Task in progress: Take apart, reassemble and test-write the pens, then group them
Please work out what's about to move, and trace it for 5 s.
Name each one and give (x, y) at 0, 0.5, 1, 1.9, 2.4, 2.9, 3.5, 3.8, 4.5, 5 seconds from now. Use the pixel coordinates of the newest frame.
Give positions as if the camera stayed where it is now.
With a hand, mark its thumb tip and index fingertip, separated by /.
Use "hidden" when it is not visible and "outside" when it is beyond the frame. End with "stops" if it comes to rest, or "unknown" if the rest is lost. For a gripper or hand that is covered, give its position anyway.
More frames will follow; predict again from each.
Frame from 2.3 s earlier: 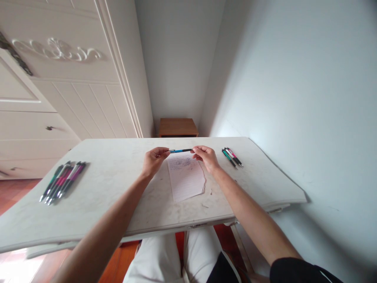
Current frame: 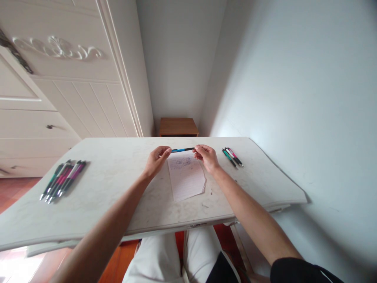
blue pen with black grip: (181, 150) (181, 150) (181, 149) (179, 151) (176, 150) (175, 154) (178, 161) (178, 160) stops
left hand: (171, 150)/(172, 150) (174, 153)/(172, 151) (174, 154)/(172, 150) (173, 153)/(171, 151) (170, 148)/(166, 144) (169, 148)/(166, 143) (173, 153)/(171, 147) (173, 153)/(170, 149) (171, 151)/(167, 148) (171, 151)/(167, 147)
right hand: (195, 147)/(194, 149) (195, 147)/(195, 149) (194, 148)/(195, 149) (192, 150)/(193, 151) (188, 156)/(189, 154) (185, 160)/(185, 158) stops

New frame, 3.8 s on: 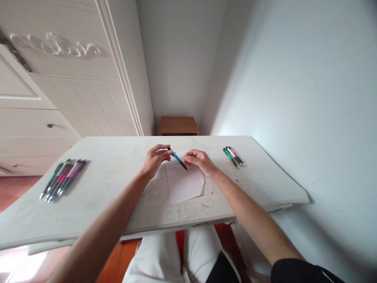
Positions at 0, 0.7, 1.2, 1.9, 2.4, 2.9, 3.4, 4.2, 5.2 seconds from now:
blue pen with black grip: (178, 160) (177, 158) (177, 157) (177, 156) (182, 154) (191, 156) (190, 157) (191, 158) (193, 156)
left hand: (173, 152)/(170, 147) (171, 150)/(167, 147) (171, 150)/(167, 146) (171, 149)/(168, 143) (173, 146)/(174, 144) (176, 160)/(178, 158) stops

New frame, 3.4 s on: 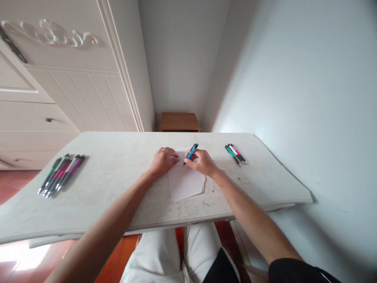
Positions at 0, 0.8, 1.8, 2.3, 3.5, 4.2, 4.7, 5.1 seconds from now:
blue pen with black grip: (191, 154) (192, 155) (194, 153) (195, 153) (196, 153) stops
right hand: (185, 161)/(185, 159) (185, 161)/(185, 160) (188, 159)/(189, 159) (188, 159)/(189, 159) (191, 158)/(191, 158) stops

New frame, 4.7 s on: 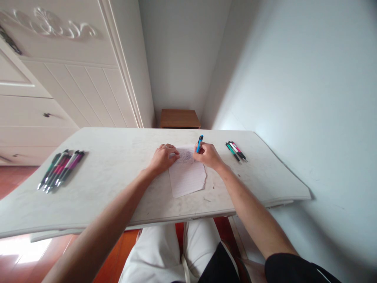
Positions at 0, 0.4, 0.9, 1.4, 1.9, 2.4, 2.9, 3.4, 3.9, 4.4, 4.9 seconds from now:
right hand: (194, 154)/(195, 154) (193, 154)/(193, 153) (197, 152)/(197, 151) (196, 153)/(197, 153) (197, 152)/(197, 152) (198, 151)/(198, 151) stops

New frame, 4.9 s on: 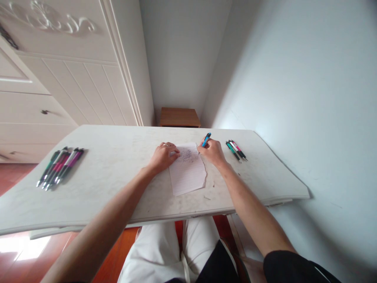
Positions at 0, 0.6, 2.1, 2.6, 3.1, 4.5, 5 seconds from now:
blue pen with black grip: (204, 143) (214, 136) (198, 146) stops
right hand: (200, 147)/(200, 148) (204, 136)/(205, 137) (198, 149)/(196, 146) stops

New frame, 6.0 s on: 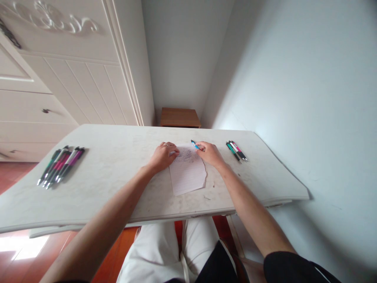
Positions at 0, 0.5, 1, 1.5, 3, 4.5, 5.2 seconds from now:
blue pen with black grip: (197, 147) (197, 147) (197, 147) (197, 147) (207, 142) (233, 151) (233, 151)
left hand: (177, 153)/(180, 154) (177, 153)/(179, 153) (177, 153)/(179, 153) (177, 153)/(179, 153) (178, 152)/(178, 153) (177, 153)/(180, 154) (148, 141)/(153, 140)
right hand: (197, 150)/(195, 146) (197, 150)/(195, 146) (197, 150)/(195, 146) (196, 150)/(195, 146) (207, 142)/(204, 140) (207, 149)/(205, 152) (195, 147)/(194, 149)

